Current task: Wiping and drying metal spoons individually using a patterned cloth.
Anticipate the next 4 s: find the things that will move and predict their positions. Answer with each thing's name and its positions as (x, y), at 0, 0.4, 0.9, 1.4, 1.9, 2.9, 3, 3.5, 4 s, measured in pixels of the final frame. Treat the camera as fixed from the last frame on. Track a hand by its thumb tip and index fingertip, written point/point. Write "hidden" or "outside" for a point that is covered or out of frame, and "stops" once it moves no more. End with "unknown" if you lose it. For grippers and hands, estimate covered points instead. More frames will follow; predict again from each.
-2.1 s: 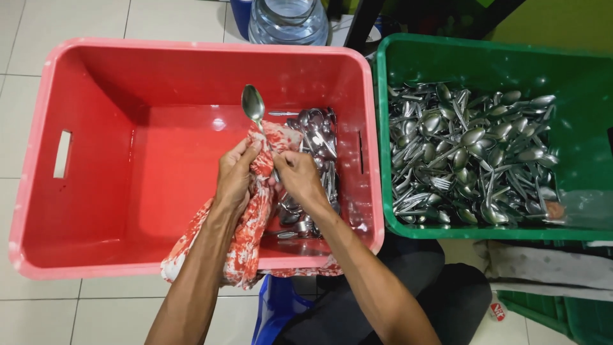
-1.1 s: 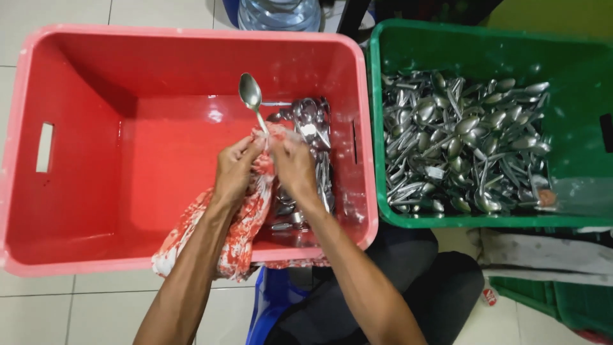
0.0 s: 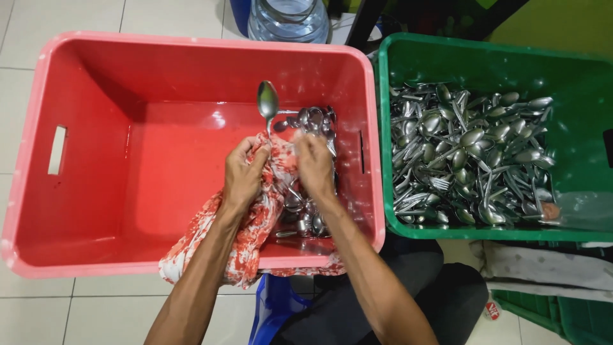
red and white patterned cloth: (249, 218) (253, 218) (255, 216) (252, 224) (247, 216) (247, 205) (247, 207) (255, 217) (251, 216)
metal spoon: (269, 125) (284, 125) (318, 94) (279, 154) (263, 132) (277, 150) (279, 152) (290, 140) (286, 154)
left hand: (272, 148)/(274, 145) (280, 150)/(285, 140) (273, 151)/(276, 143) (269, 145)/(276, 150) (260, 144)/(263, 140) (244, 138)/(249, 134) (251, 142)/(256, 137) (273, 154)/(282, 147) (266, 153)/(276, 152)
right hand: (292, 139)/(288, 148) (280, 122)/(279, 126) (314, 93)/(314, 93) (293, 163)/(270, 135) (272, 159)/(279, 173) (298, 186)/(301, 188) (277, 181)/(280, 174) (282, 150)/(277, 126) (303, 138)/(309, 135)

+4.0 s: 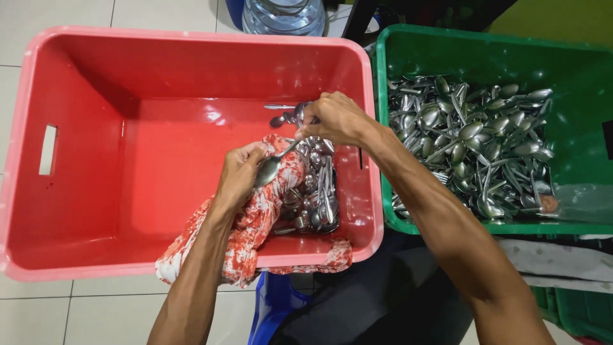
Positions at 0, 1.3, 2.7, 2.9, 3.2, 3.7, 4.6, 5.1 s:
red and white patterned cloth: (250, 216) (239, 204) (128, 275) (163, 251) (215, 237) (240, 221) (240, 215) (245, 221)
metal spoon: (285, 152) (359, 136) hidden hidden hidden hidden hidden hidden
left hand: (265, 152)/(274, 150) (228, 140)/(233, 129) unknown
right hand: (302, 136)/(308, 133) (369, 164)/(359, 165) (216, 240)/(208, 248) (225, 233)/(219, 238) (267, 221)/(265, 170) (253, 183)/(252, 188) (303, 133)/(307, 131) (292, 133)/(296, 123)

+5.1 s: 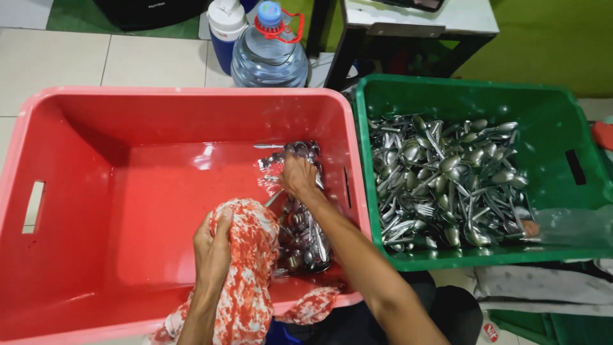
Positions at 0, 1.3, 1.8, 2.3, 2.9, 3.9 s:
red and white patterned cloth: (246, 273) (240, 272) (240, 270) (237, 273) (235, 273) (230, 280)
metal spoon: hidden (266, 179) (245, 175) (259, 169) (269, 197) (243, 213)
left hand: (227, 210)/(234, 206) (227, 207)/(229, 199) (237, 211)/(238, 199) (229, 208)/(228, 201) (224, 207)/(223, 202) (230, 209)/(223, 215)
right hand: (287, 174)/(291, 165) (278, 188)/(278, 198) (262, 203)/(257, 206) (276, 192)/(273, 197) (283, 207)/(278, 209) (254, 244)/(248, 220)

